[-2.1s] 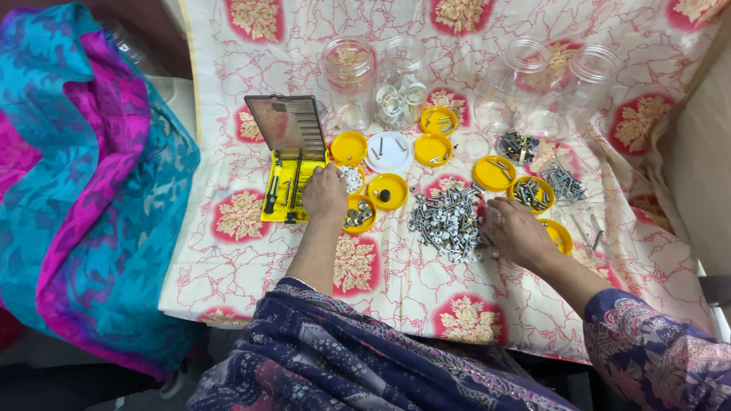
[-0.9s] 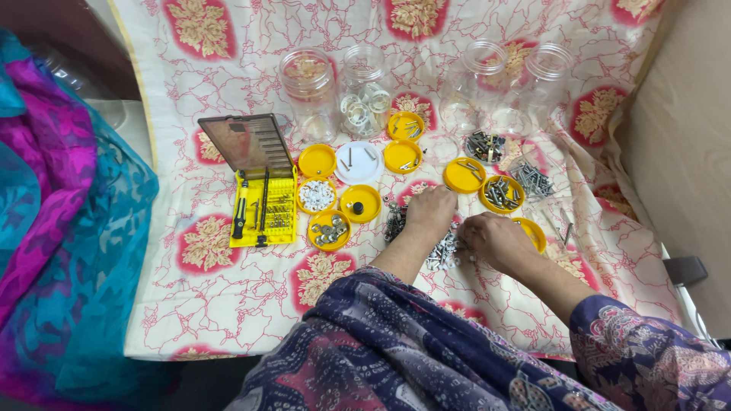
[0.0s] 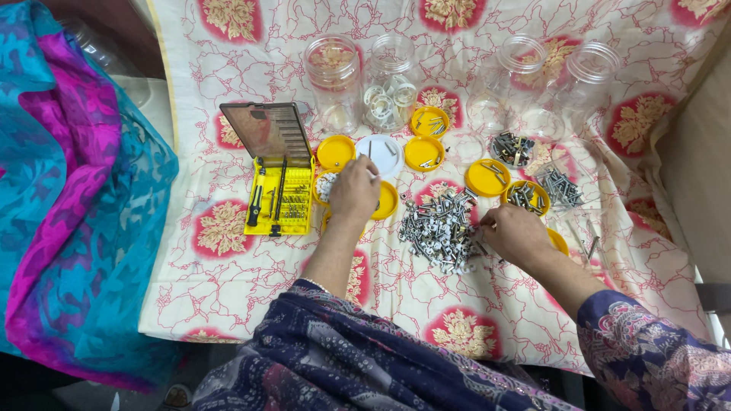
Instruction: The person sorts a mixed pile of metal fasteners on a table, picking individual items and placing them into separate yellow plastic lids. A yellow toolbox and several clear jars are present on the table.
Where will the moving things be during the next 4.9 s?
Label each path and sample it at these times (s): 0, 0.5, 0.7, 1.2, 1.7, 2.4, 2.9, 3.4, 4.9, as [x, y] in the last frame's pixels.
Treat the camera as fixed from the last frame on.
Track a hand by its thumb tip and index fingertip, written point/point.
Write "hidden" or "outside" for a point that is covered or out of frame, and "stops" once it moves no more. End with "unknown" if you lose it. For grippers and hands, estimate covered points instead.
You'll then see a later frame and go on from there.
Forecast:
small metal screwdriver bit: hidden hidden hidden hidden hidden [468, 202] [280, 185] [285, 179] hidden
left hand: [378, 179]/[371, 172] [471, 271]/[444, 195] [472, 258]/[445, 191] [482, 238]/[475, 196] [487, 230]/[485, 233] [451, 202]/[456, 198] [278, 189]/[278, 179] [285, 190]/[285, 176] [282, 182]/[293, 176]
right hand: [485, 230]/[486, 227] [483, 249]/[491, 221] [485, 269]/[490, 231] [494, 252]/[500, 235] [515, 271]/[507, 259] [483, 245]/[485, 232] [487, 244]/[484, 235] [484, 245]/[484, 239] [482, 248]/[481, 241]

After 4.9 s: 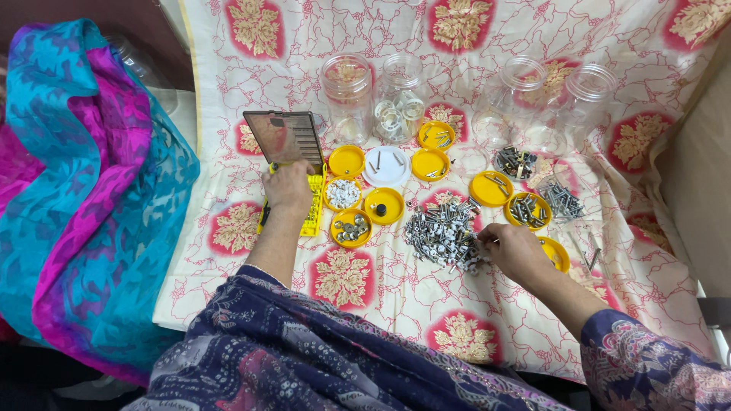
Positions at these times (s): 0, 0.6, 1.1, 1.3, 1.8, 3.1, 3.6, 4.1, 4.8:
small white cable clip: hidden [475, 203] [420, 200] [356, 182] [349, 176] hidden hidden hidden hidden
small metal nail: hidden hidden hidden hidden hidden hidden [484, 206] [486, 203] [567, 181]
left hand: [300, 178]/[310, 173] [476, 204]/[472, 212] [420, 197]/[420, 197] [353, 187]/[356, 181] [354, 185]/[349, 172] [463, 239]/[463, 232] [472, 235]/[468, 226] [486, 201]/[480, 198] [449, 190]/[451, 184]
right hand: [485, 245]/[484, 239] [472, 205]/[475, 183] [469, 231]/[471, 209] [477, 249]/[484, 225] [475, 251]/[480, 235] [483, 244]/[492, 240] [493, 213]/[489, 207] [501, 205]/[499, 199] [568, 180]/[579, 177]

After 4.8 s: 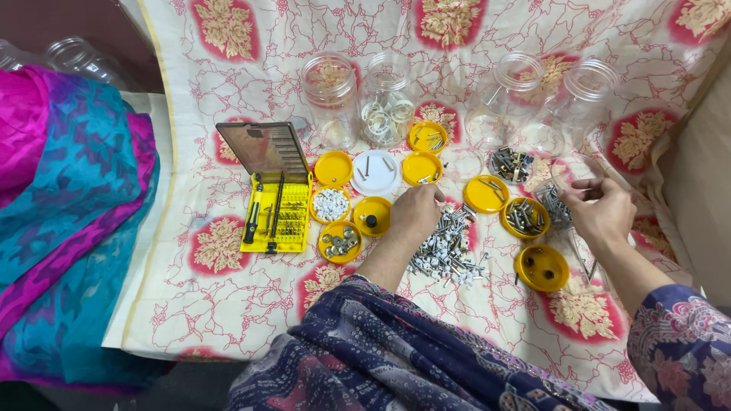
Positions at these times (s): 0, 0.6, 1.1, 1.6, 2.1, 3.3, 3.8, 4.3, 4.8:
small metal screwdriver bit: hidden hidden hidden [460, 205] [278, 196] [285, 202] hidden hidden hidden
left hand: [438, 206]/[440, 199] [462, 216]/[457, 204] [462, 204]/[461, 196] [454, 199]/[451, 193] [277, 196]/[273, 195] [279, 211]/[284, 202] [407, 196]/[411, 187] [433, 242]/[435, 227] [433, 223]/[436, 207]
right hand: [563, 193]/[575, 189] [475, 214]/[475, 205] [476, 211]/[476, 204] [463, 220]/[467, 211] [463, 269]/[470, 239] [468, 281]/[470, 243] [476, 271]/[476, 254] [475, 293]/[483, 261] [463, 287]/[471, 273]

